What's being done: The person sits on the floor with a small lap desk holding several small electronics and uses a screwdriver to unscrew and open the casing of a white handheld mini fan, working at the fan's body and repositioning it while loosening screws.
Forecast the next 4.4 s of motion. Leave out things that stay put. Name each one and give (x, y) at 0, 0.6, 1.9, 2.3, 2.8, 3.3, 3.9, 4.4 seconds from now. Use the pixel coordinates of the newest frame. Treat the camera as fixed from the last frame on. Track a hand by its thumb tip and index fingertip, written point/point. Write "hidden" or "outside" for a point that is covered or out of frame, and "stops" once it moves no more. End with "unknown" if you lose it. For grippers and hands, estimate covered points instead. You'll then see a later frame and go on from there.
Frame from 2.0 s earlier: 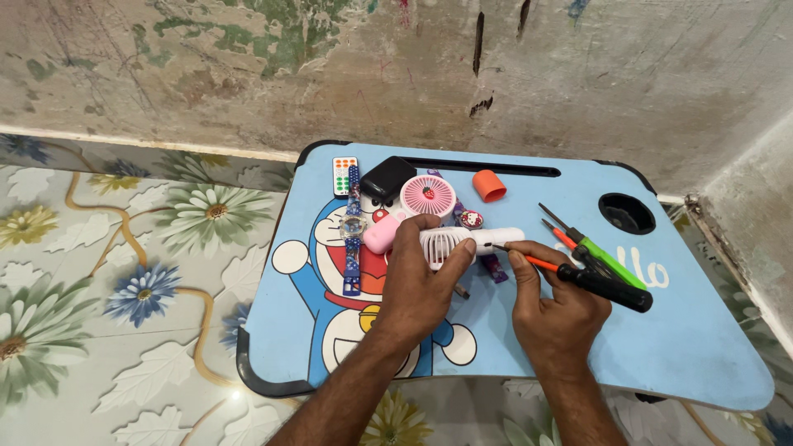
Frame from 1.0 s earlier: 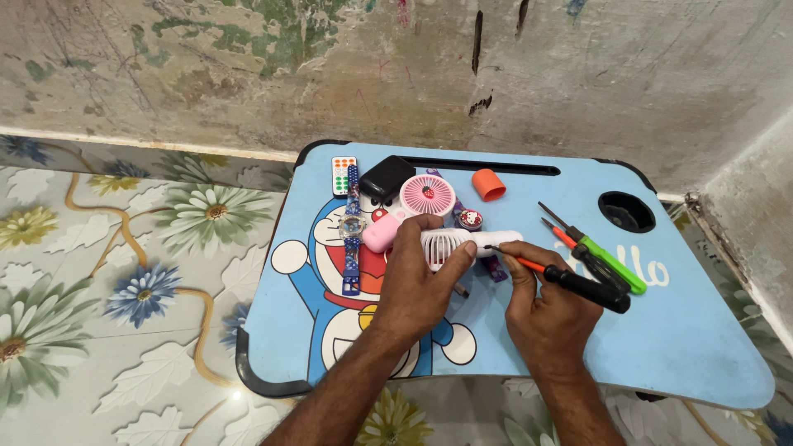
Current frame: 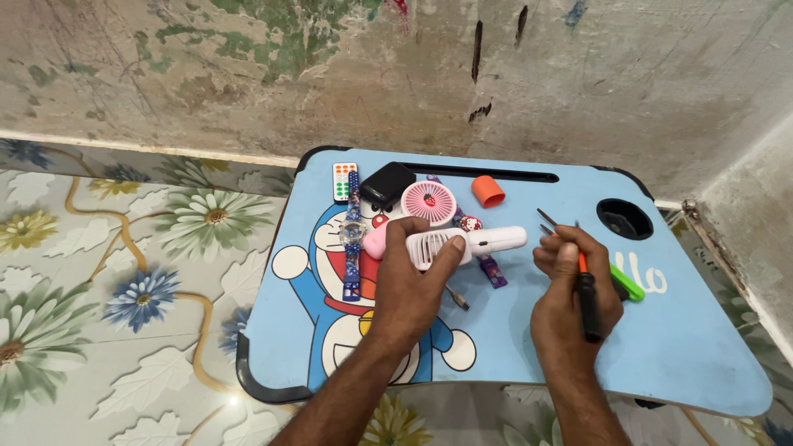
white handheld mini fan: (468, 244) (476, 249) (468, 249) (469, 249) (469, 251) (467, 247) (474, 248) (483, 255)
orange screwdriver with black handle: (585, 284) (567, 285) (581, 294) (572, 295) (562, 300) (582, 299) (566, 293) (575, 284)
left hand: (459, 243)/(430, 229) (476, 260)/(443, 234) (469, 260)/(434, 235) (469, 264)/(434, 240) (472, 265)/(435, 242) (470, 260)/(432, 238) (474, 261)/(440, 240) (492, 282)/(449, 241)
right hand: (567, 243)/(561, 230) (534, 251)/(544, 231) (514, 261)/(522, 250) (511, 263)/(519, 254) (512, 266)/(516, 258) (521, 259)/(529, 253) (525, 253)/(529, 234) (521, 263)/(525, 234)

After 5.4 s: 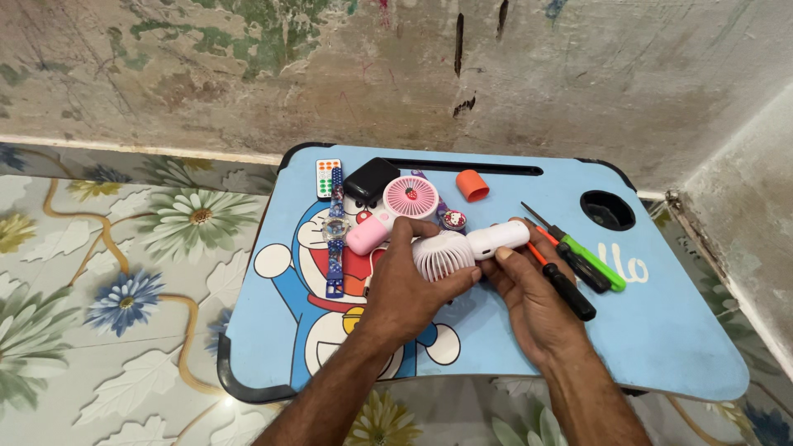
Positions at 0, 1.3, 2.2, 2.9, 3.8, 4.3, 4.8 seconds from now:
orange screwdriver with black handle: (554, 275) (575, 288) (578, 290) (563, 285) (553, 286) (552, 285) (593, 294)
left hand: (476, 275)/(432, 237) (467, 269)/(430, 234) (471, 269)/(435, 238) (471, 268)/(453, 227) (473, 270)/(473, 237) (481, 270)/(474, 237) (475, 263)/(464, 228)
right hand: (506, 251)/(508, 226) (532, 249)/(509, 230) (535, 244)/(519, 235) (516, 252)/(511, 227) (500, 258)/(502, 229) (505, 255)/(499, 230) (590, 243)/(546, 226)

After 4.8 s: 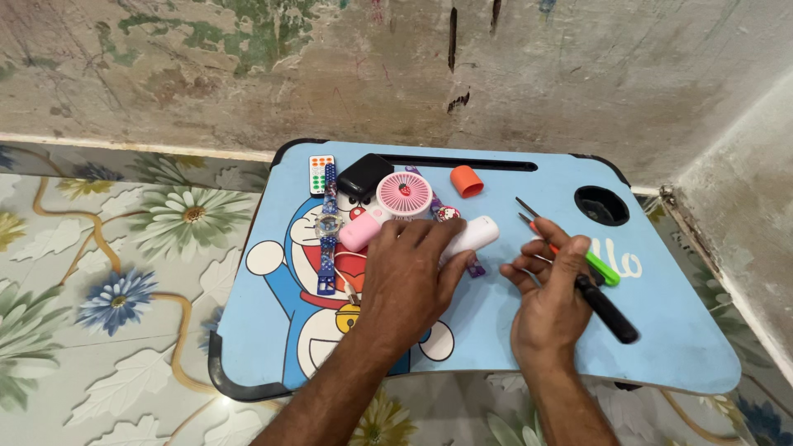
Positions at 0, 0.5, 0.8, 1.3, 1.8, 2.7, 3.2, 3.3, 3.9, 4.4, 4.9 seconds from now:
white handheld mini fan: (461, 243) (458, 242) (457, 240) (454, 239) (451, 242) (451, 242) (449, 240) (450, 239) (448, 240) (444, 244) (448, 252)
orange screwdriver with black handle: (587, 289) (549, 275) (581, 268) (569, 284) (558, 290) (535, 303) (535, 298) (535, 297) (527, 304) (530, 304) (529, 289)
left hand: (470, 259)/(459, 224) (467, 258)/(455, 221) (465, 255)/(451, 218) (460, 254)/(452, 218) (460, 253)/(451, 218) (462, 261)/(451, 219) (461, 256)/(450, 216) (462, 255)/(450, 216) (460, 254)/(448, 216) (449, 258)/(443, 228) (430, 230)/(443, 234)
right hand: (583, 238)/(540, 222) (499, 278)/(523, 226) (568, 255)/(540, 223) (544, 268)/(537, 261) (528, 273)/(525, 264) (502, 277)/(515, 266) (500, 266)/(513, 262) (500, 265)/(513, 262) (494, 273)/(507, 269) (492, 276)/(504, 269) (488, 268)/(503, 260)

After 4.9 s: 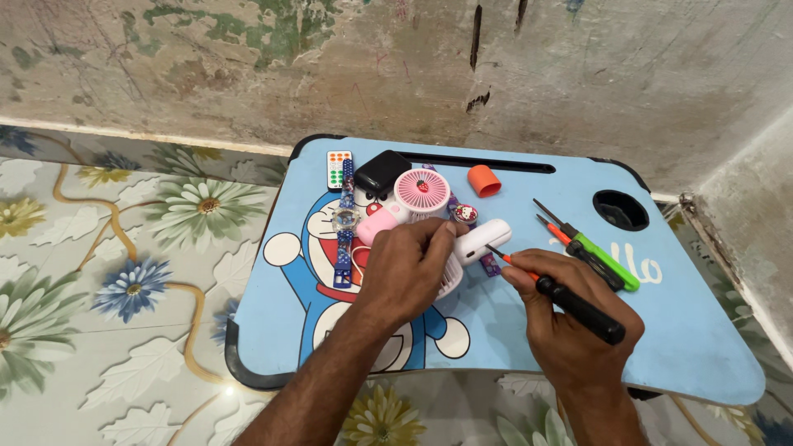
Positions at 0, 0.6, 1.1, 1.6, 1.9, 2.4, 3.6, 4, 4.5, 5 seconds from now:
white handheld mini fan: (466, 249) (471, 253) (475, 256) (478, 259) stops
orange screwdriver with black handle: (550, 289) (551, 277) (570, 291) (579, 290) (571, 290) (581, 280) (620, 301) (579, 308) (563, 316) (541, 331)
left hand: (449, 226)/(460, 231) (453, 229)/(463, 237) (460, 232)/(471, 240) (462, 235)/(473, 242) (461, 233)/(473, 243) (461, 235)/(474, 248) (486, 266)/(474, 247) (467, 246)/(474, 243) (465, 238)/(473, 245) (465, 235)/(475, 247)
right hand: (508, 267)/(524, 259) (509, 256)/(533, 258) (531, 264)/(538, 263) (535, 265)/(543, 262) (527, 276)/(530, 263) (531, 263)/(545, 256) (569, 278)/(578, 275) (523, 286)/(541, 282) (511, 290)/(533, 286) (496, 298)/(522, 296)

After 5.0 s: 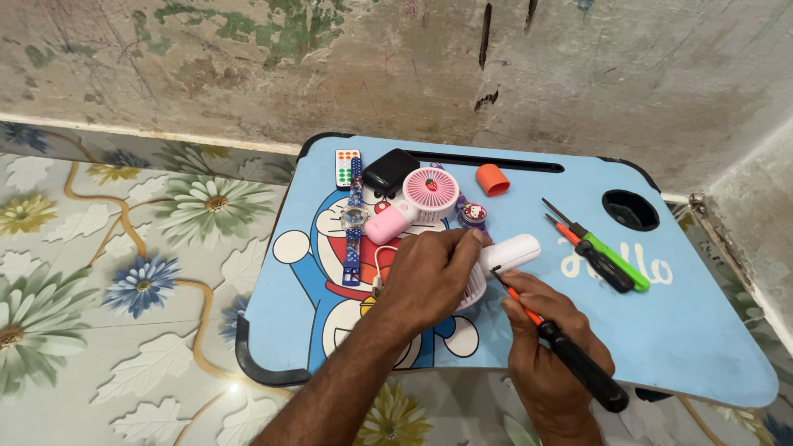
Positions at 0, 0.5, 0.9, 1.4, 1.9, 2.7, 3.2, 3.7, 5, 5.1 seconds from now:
white handheld mini fan: (491, 260) (490, 258) (489, 257) (489, 257) (499, 259) (503, 261) (513, 265) (524, 270) (518, 259) (518, 259)
orange screwdriver with black handle: (550, 332) (543, 329) (537, 331) (534, 334) (558, 342) (622, 317) (597, 312) (580, 326) (638, 349) (637, 345)
left hand: (474, 235)/(484, 247) (476, 237)/(480, 250) (473, 237)/(479, 249) (471, 237)/(477, 252) (502, 251)/(485, 253) (513, 284)/(510, 244) (507, 287)/(515, 249) (507, 296)/(535, 247) (506, 275)/(529, 237) (509, 273)/(531, 236)
right hand: (505, 298)/(531, 296) (499, 295)/(522, 293) (499, 294)/(518, 293) (498, 295)/(517, 296) (518, 302)/(540, 303) (607, 279)/(598, 261) (544, 287)/(574, 252) (523, 289)/(563, 269) (558, 298)/(567, 285) (556, 296)/(566, 282)

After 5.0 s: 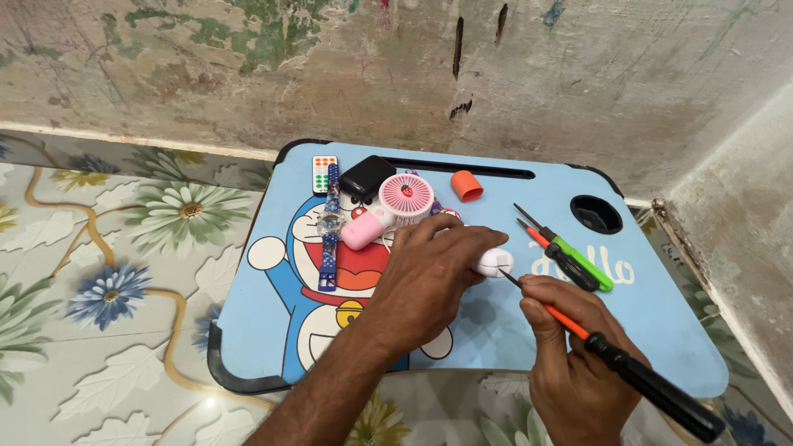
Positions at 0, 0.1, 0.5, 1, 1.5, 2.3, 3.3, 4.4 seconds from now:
orange screwdriver with black handle: (597, 343) (597, 340) (580, 345) (570, 343) (560, 346) (610, 333) (583, 324) (574, 334)
left hand: (478, 278)/(498, 240) (480, 276)/(500, 239) (478, 276)/(500, 239) (474, 276)/(498, 240) (473, 281)/(501, 245) (479, 275)/(498, 241) (493, 289)/(497, 253) (487, 292)/(493, 249)
right hand: (525, 298)/(532, 285) (523, 296)/(532, 282) (519, 297)/(525, 286) (513, 296)/(522, 286) (510, 301)/(517, 297) (540, 296)/(551, 284) (520, 294)/(541, 283) (520, 297)/(530, 288)

